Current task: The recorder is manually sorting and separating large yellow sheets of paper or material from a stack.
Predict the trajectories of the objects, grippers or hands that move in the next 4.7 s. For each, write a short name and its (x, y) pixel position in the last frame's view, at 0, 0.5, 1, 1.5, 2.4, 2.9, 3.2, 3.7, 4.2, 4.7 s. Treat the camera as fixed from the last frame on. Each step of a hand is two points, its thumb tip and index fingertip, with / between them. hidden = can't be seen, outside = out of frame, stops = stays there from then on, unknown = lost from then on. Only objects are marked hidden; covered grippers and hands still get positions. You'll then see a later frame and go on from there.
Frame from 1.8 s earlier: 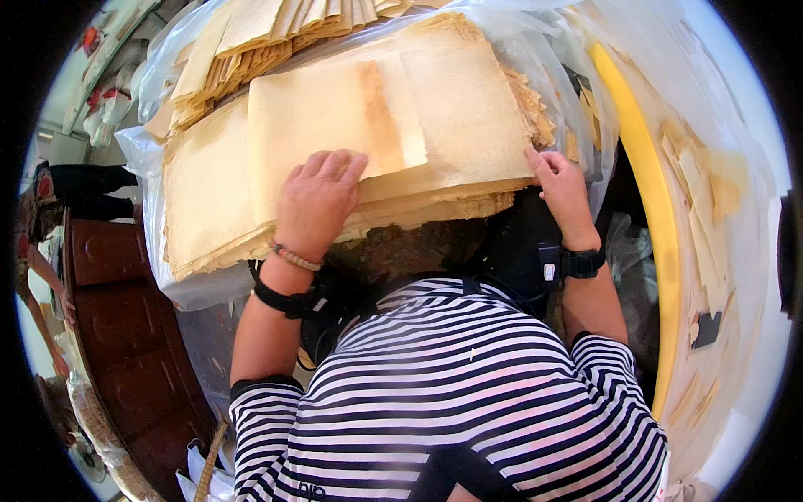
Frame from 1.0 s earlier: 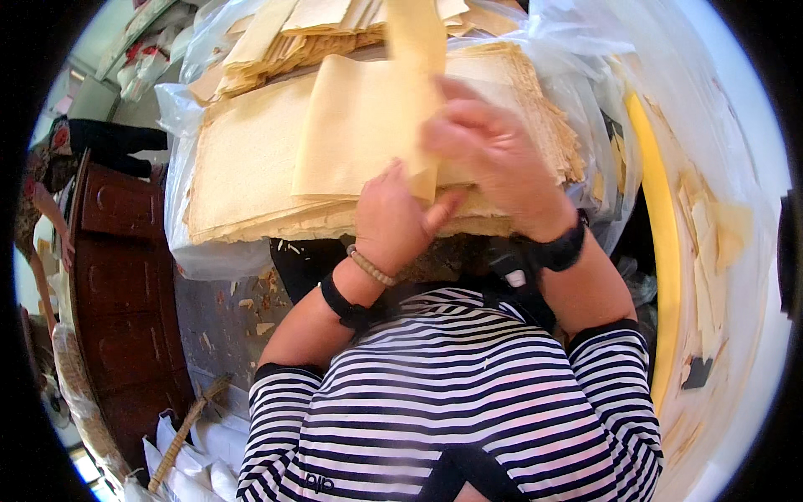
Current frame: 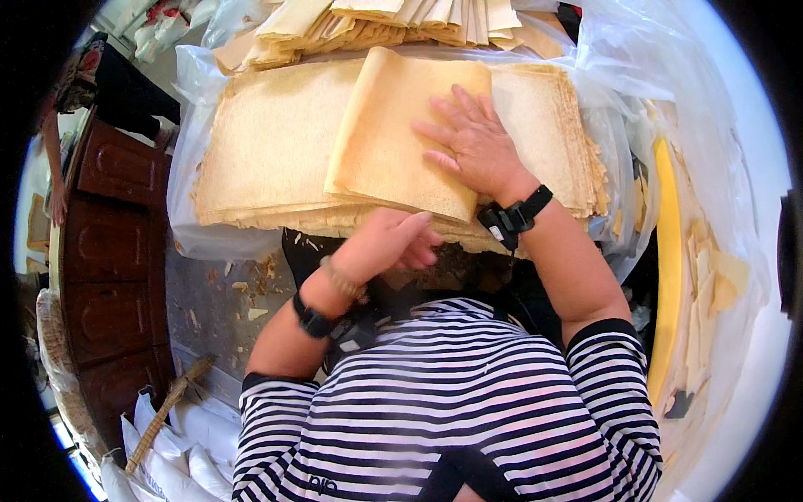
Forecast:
folded yellow sheet with brown stain: (408, 132) (410, 132) (443, 158) (432, 146) (435, 110) outside outside stops
left hand: (422, 207)/(427, 223) (363, 122)/(357, 128) (440, 258)/(456, 211) (349, 144)/(348, 152) (374, 119)/(401, 92) (345, 7)/outside (490, 176)/(494, 143) (510, 193)/(520, 162) (538, 197)/(531, 182) (570, 189)/(560, 181)
right hand: (431, 148)/(422, 119) (429, 161)/(423, 119) (521, 206)/(498, 189) (499, 122)/(502, 129) (513, 118)/(510, 93) (502, 120)/(496, 99) (617, 162)/(594, 148) (598, 226)/(580, 213) (590, 215)/(574, 198) (575, 202)/(567, 187)

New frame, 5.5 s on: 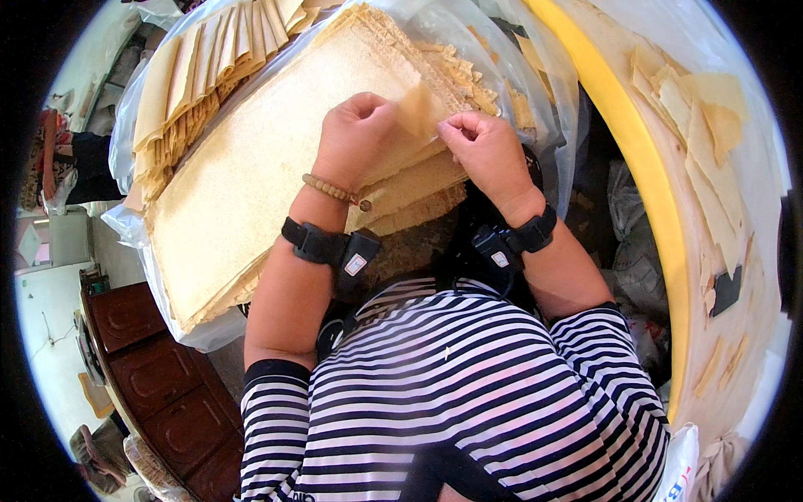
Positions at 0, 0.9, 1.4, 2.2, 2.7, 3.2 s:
large yellow sheet: (305, 161) (324, 144) (299, 151) (312, 139) (277, 137) (244, 161)
left hand: (392, 101)/(398, 109) (297, 78)/(306, 80) (345, 76)/(347, 79) (295, 97)/(295, 103) (213, 108)/(223, 101) (155, 142)/(149, 129)
right hand: (438, 123)/(440, 126) (443, 122)/(448, 124) (403, 104)/(402, 103) (386, 105)/(386, 78) (355, 108)/(357, 77) (308, 178)/(299, 137)

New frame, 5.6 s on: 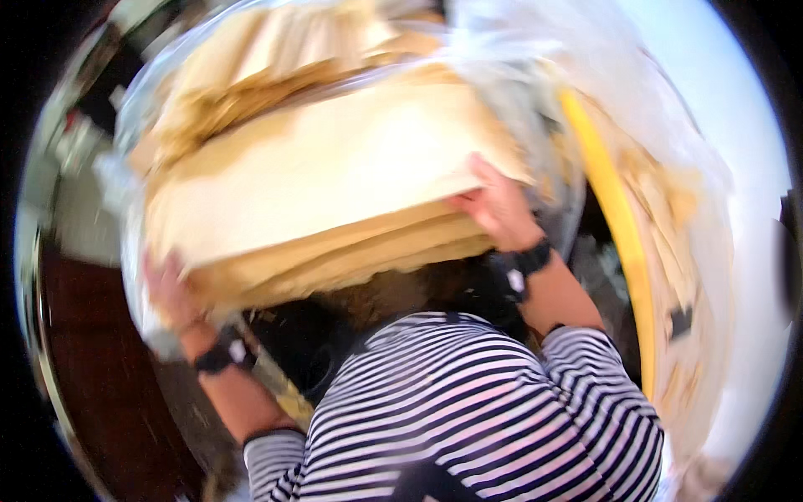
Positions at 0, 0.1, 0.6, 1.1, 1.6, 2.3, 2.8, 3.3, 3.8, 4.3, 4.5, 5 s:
large yellow sheet: (336, 169) (310, 187) (285, 183) (292, 183) (307, 186) (261, 218) (265, 188) (299, 188) (307, 188) (307, 189) (299, 193) (297, 190)
wide yellow sheet scrap: (680, 195) (680, 195) (680, 195) (700, 190) (524, 130) (256, 223) hidden hidden hidden hidden hidden hidden
left hand: (163, 294)/(144, 286) (158, 295)/(142, 289) (146, 298)/(134, 296) (148, 296)/(136, 298) (160, 306)/(140, 303) (159, 320)/(150, 315) (321, 195)/(319, 184) (263, 211)/(247, 194) (257, 212)/(240, 195) (338, 245)/(318, 200) (352, 244)/(334, 200) (346, 225)/(344, 193)
right hand: (437, 154)/(420, 158) (449, 162)/(434, 166) (651, 220)/(666, 204) (699, 210)/(700, 210) (556, 81)/(540, 80) (268, 242)/(249, 219) (313, 140)/(302, 138) (355, 134)/(364, 106) (385, 125)/(384, 118) (406, 130)/(399, 124) (394, 145)/(386, 138) (476, 193)/(464, 210)

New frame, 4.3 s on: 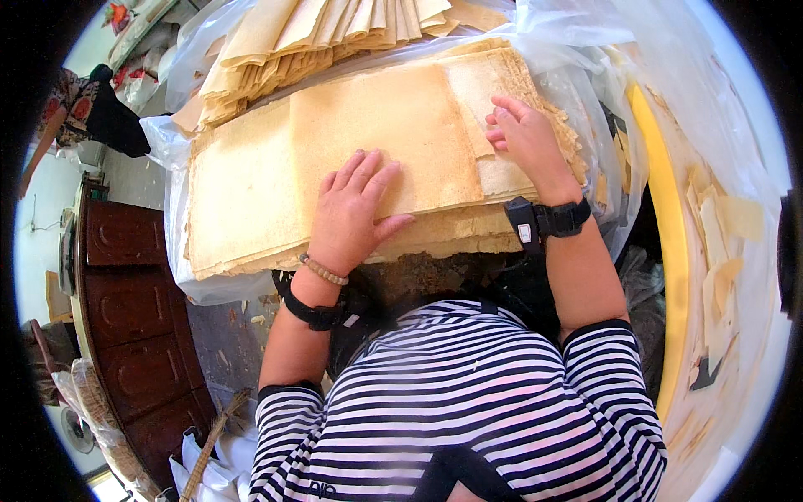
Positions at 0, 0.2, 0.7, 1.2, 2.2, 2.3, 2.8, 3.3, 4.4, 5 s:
large yellow sheet: (383, 144) (374, 147) (368, 142) (371, 144) (376, 136) (373, 136) (352, 133) (372, 170) (324, 72) (283, 30)
left hand: (403, 208)/(392, 158) (418, 211)/(409, 162) (417, 190)/(421, 157) (481, 211)/(477, 169) (325, 164)/(337, 166) (328, 162)/(332, 168) (356, 190)/(344, 149) (291, 201)/(300, 194) (238, 105)/(250, 77) (304, 63)/(301, 36)
right hand: (498, 107)/(492, 98) (483, 119)/(476, 110) (557, 191)/(540, 205) (530, 185)/(516, 198) (404, 193)/(385, 145) (395, 191)/(380, 143) (405, 169)/(385, 134) (440, 139)/(438, 139) (427, 158)/(427, 115) (430, 169)/(434, 126)

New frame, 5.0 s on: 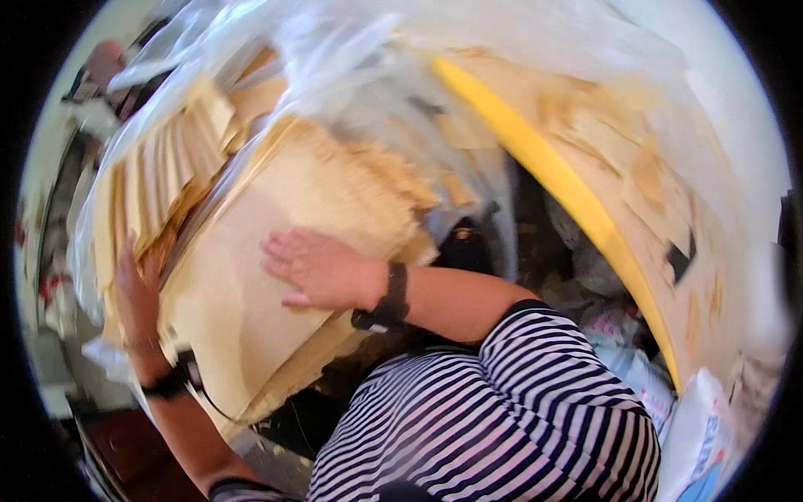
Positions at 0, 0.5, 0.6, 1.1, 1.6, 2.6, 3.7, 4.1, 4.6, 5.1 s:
large yellow sheet: (123, 226) (98, 234) (98, 234) (98, 234) (98, 234) hidden hidden hidden hidden hidden
narrow yellow sheet strip: (616, 85) (616, 85) (616, 85) (618, 76) (438, 24) (205, 342) (206, 350) stops
large yellow sheet: (282, 257) (282, 257) (282, 257) (282, 257) (282, 257) (282, 257) (207, 393) (209, 387) (200, 406) (202, 400)
left hand: (149, 261)/(132, 239) (261, 322)/(258, 301) (258, 320)/(255, 300) (256, 312)/(255, 295) (302, 329)/(279, 290) (199, 384)/(203, 369) (196, 441)/(199, 444) (182, 432)/(185, 426) (164, 441)/(158, 428) (157, 434)/(156, 417)
right hand: (289, 292)/(267, 254) (644, 131)/(645, 127) (647, 118)/(646, 121) (617, 65)/(620, 77) (512, 14)/(493, 14) (244, 341)/(221, 331) (247, 342)/(222, 334) (248, 342)/(223, 334) (248, 343)/(223, 335) (220, 438)/(186, 419)

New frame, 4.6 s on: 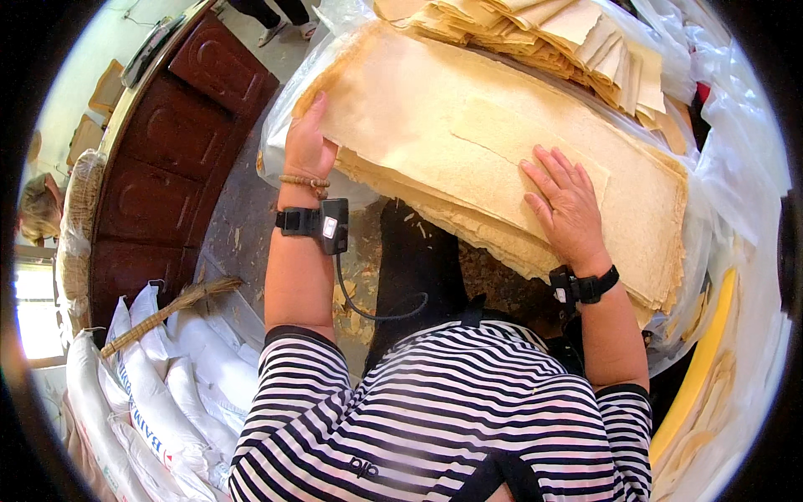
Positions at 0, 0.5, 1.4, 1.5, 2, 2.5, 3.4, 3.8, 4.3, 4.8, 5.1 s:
large yellow sheet: (496, 153) (501, 150) (519, 141) (519, 142) (517, 147) (517, 148) (523, 147) (526, 147) stops
left hand: (322, 90)/(332, 80) (323, 80)/(343, 76) (380, 105)/(381, 95) (380, 106)/(375, 95) (340, 124)/(353, 125) (349, 117)/(352, 117) (349, 120)/(349, 123) (349, 115)/(347, 119) (354, 116)/(335, 111) (381, 94)/(382, 87) (390, 81)/(398, 64)
right hand: (531, 191)/(528, 160) (415, 175)/(422, 123) (390, 84)/(389, 91) (382, 94)/(381, 94) (369, 140)/(374, 118) (341, 117)/(357, 107) (364, 102)/(370, 100) (383, 93)/(385, 95) (393, 82)/(408, 88) (415, 70)/(424, 88) (475, 77)/(471, 86)

